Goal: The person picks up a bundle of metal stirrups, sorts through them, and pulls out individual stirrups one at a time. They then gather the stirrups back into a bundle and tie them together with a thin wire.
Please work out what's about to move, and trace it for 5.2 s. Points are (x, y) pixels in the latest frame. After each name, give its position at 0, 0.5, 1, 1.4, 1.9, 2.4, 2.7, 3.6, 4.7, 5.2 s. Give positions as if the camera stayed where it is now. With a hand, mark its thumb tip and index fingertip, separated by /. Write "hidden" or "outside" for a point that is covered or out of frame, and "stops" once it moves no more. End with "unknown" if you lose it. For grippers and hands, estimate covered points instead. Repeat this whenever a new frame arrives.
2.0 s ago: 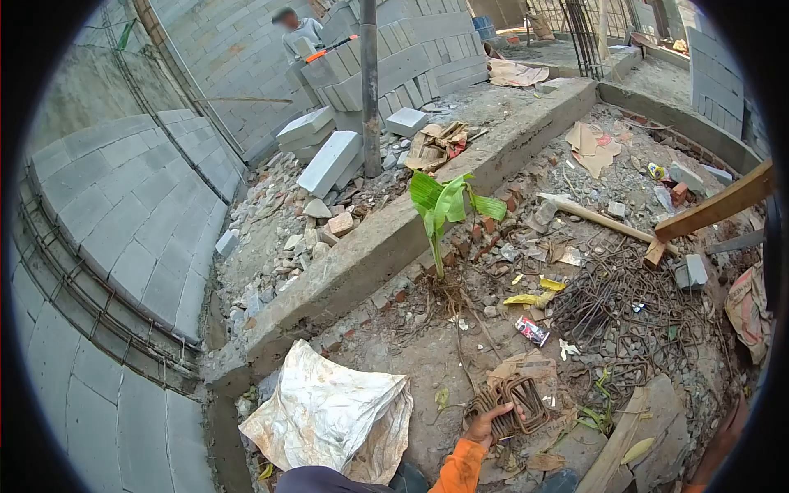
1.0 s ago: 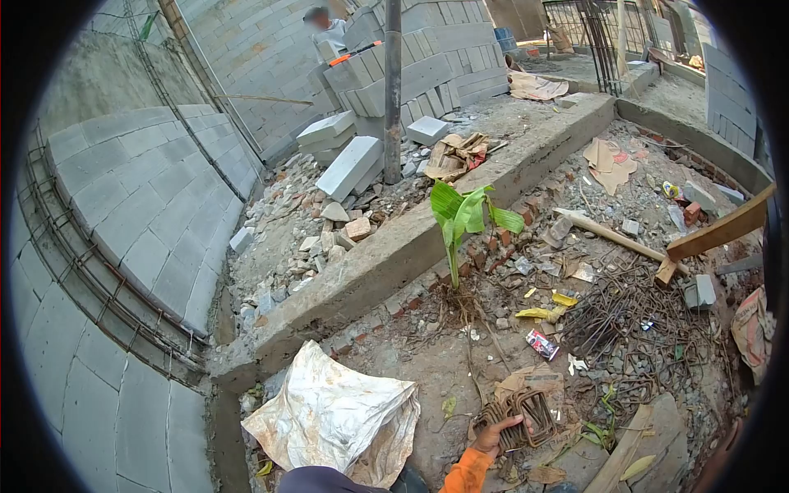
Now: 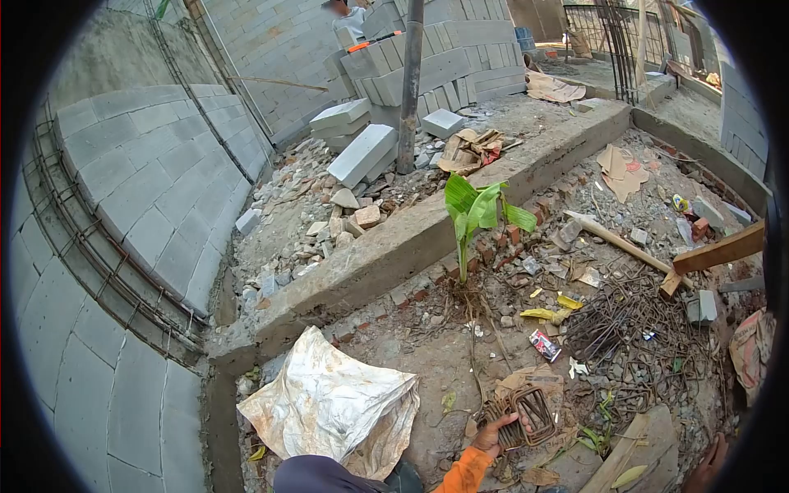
bundle of rusty metal stirrups: (519, 418) (519, 418) (521, 418) (524, 416) (537, 416) (543, 418) (542, 415) (530, 419) stops
left hand: (513, 413)/(522, 413) (511, 414)/(521, 413) (513, 417)/(522, 415) (519, 415)/(526, 415) (534, 410)/(545, 416) (548, 418)/(555, 425) (547, 415)/(553, 423) (547, 411)/(551, 417) (538, 411)/(539, 412) (525, 404)/(526, 406)
right hand: (716, 441)/(722, 432) (715, 441)/(720, 435) (714, 441)/(718, 436) (712, 441)/(716, 435) (702, 431)/(709, 421) (692, 421)/(692, 419) (690, 429)/(696, 419) (697, 433)/(694, 436) (702, 426)/(707, 417) unknown

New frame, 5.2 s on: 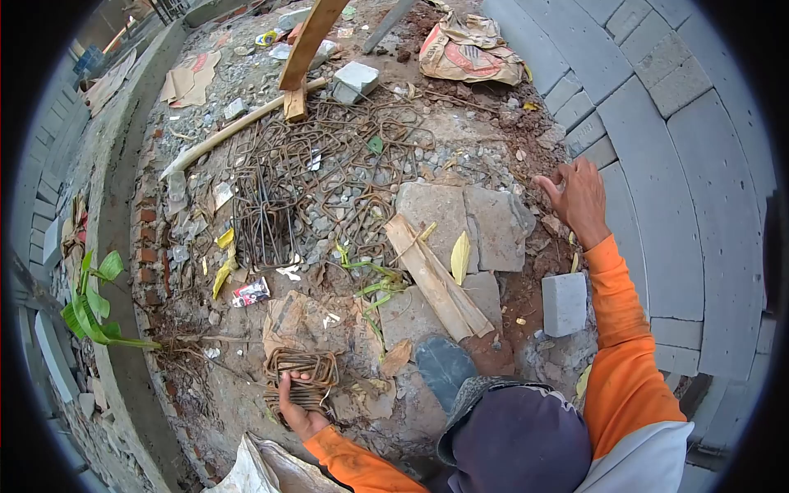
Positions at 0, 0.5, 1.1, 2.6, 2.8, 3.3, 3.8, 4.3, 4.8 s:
bundle of rusty metal stirrups: (302, 380) (318, 365) (335, 353) (301, 378) (302, 376) (303, 376) (309, 371) (324, 362) (356, 349)
thin tie wire: hidden hidden hidden hidden hidden hidden hidden (381, 357) (410, 244)
left hand: (284, 374)/(287, 372) (302, 359)/(305, 358) (331, 350)/(335, 345) (293, 364)/(299, 363) (294, 362)/(299, 362) (285, 372)/(288, 371) (295, 365)/(298, 363) (315, 352)/(320, 351) (351, 337)/(350, 334)
right hand: (543, 179)/(563, 177) (572, 168)/(590, 182) (374, 324)/(395, 323) (436, 289)/(421, 282) (455, 279)/(446, 283) (477, 278)/(466, 273) (474, 299)/(462, 260) (383, 349)/(389, 344) (426, 237)/(414, 251)

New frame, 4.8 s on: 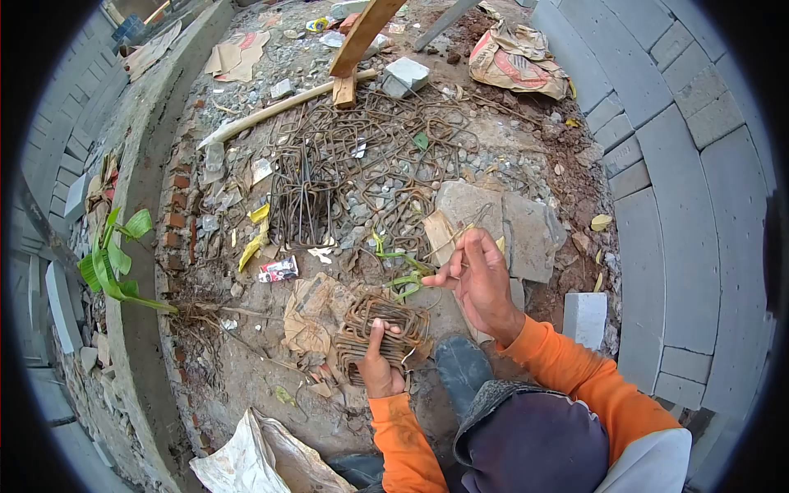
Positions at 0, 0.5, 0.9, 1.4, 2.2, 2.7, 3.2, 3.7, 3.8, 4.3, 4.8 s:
bundle of rusty metal stirrups: (382, 336) (350, 343) (355, 341) (351, 337) (326, 352) (324, 354) (310, 364) (306, 366) (305, 366) (321, 359) (344, 348)
thin tie wire: (455, 238) (524, 153) (452, 237) (378, 273) (338, 347) (406, 356) (423, 324) (450, 317) (444, 321) (330, 318) (327, 291)
left hand: (379, 324)/(377, 321) (341, 334)/(345, 333) (358, 331)/(353, 325) (358, 334)/(347, 324) (336, 341)/(339, 336) (330, 340)/(326, 334) (311, 346)/(304, 344) (307, 350)/(297, 347) (308, 349)/(297, 346) (345, 334)/(341, 331) (376, 330)/(371, 326)
right hand: (471, 233)/(458, 244) (565, 164)/(554, 150) (466, 211)/(451, 207) (399, 265)/(390, 263) (365, 351)/(348, 341) (428, 346)/(436, 332) (460, 316)/(463, 309) (478, 317)/(482, 319) (475, 322)/(477, 316) (354, 322)/(339, 298) (340, 264)/(330, 265)

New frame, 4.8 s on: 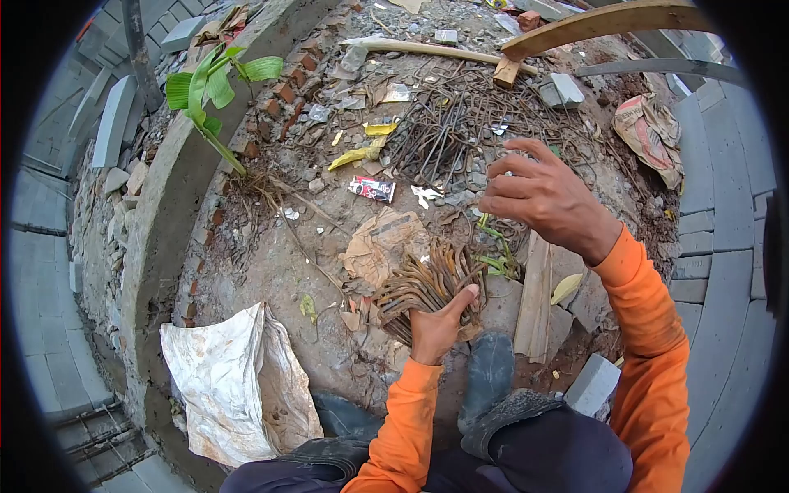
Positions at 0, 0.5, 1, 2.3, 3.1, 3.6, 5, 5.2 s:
bundle of rusty metal stirrups: (428, 290) (426, 296) (423, 296) (444, 292) (429, 285) stops
thin tie wire: (477, 226) (488, 262) (480, 272) (478, 258) (489, 254) (468, 279) (466, 291) (458, 284)
left hand: (472, 289)/(463, 283) (472, 284)/(461, 281) (468, 281)/(451, 277) (484, 282)/(467, 269) (448, 279)/(443, 268) (459, 277)/(448, 265) (453, 288)/(445, 275) (456, 286)/(444, 271)
right hand: (506, 209)/(496, 204) (512, 265)/(515, 244) (500, 278)/(504, 276) (490, 237)/(479, 230) (515, 256)/(504, 241) (478, 285)/(468, 271) (478, 292)/(469, 288) (467, 288)/(458, 286)

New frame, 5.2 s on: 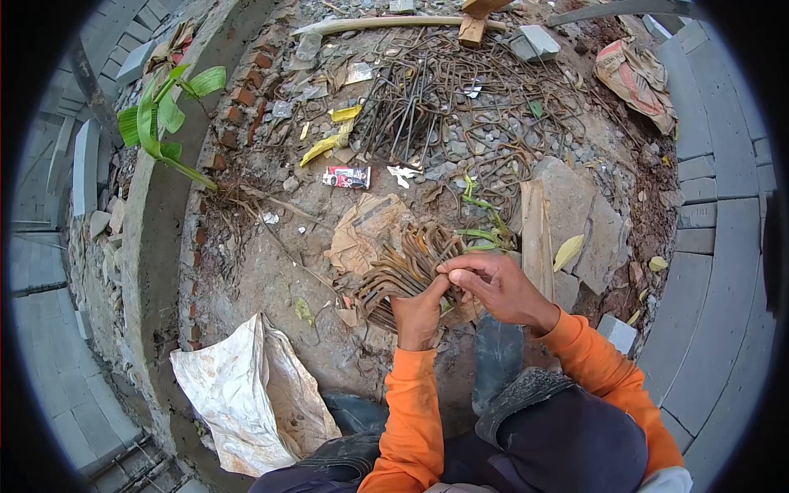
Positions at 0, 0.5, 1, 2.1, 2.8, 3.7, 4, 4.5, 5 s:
thin tie wire: (444, 272) (461, 264) (458, 280) (452, 277) (445, 287) (463, 266) (452, 277) (456, 296) (453, 277)
left hand: (444, 272)/(431, 257) (434, 270)/(428, 263) (421, 271)/(414, 261) (428, 266)/(418, 257) (435, 266)/(419, 253) (439, 268)/(422, 253) (439, 269)/(427, 258) (427, 268)/(414, 256) (437, 270)/(424, 258)
right hand: (454, 276)/(445, 273) (472, 265)/(461, 252) (470, 288)/(463, 277) (475, 283)/(457, 275) (453, 295)/(449, 280) (475, 268)/(472, 257) (464, 280)/(461, 277) (473, 293)/(471, 297) (469, 279)/(465, 274)

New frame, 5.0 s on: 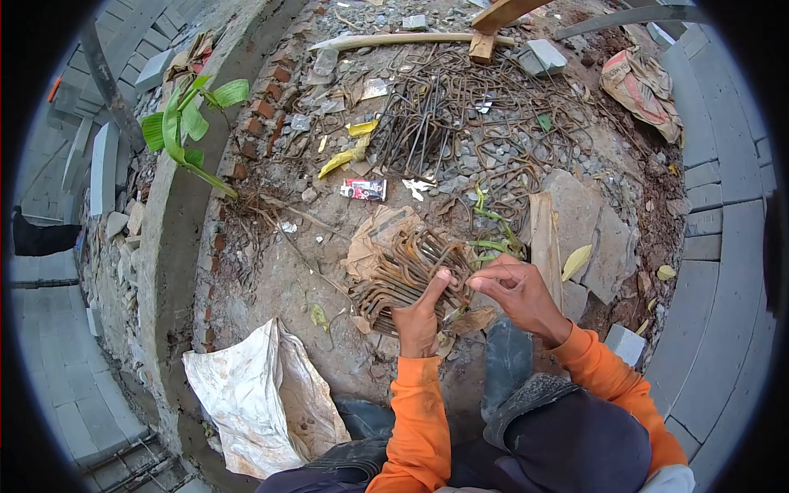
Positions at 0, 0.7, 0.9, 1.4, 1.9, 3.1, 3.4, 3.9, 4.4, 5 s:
right hand: (479, 285)/(475, 280) (474, 294)/(468, 281) (476, 293)/(470, 280) (477, 279)/(470, 271) (472, 292)/(468, 288) (468, 283)/(465, 282) (472, 279)/(468, 282) (479, 272)/(477, 272) (479, 290)/(471, 289) (497, 273)/(485, 274)

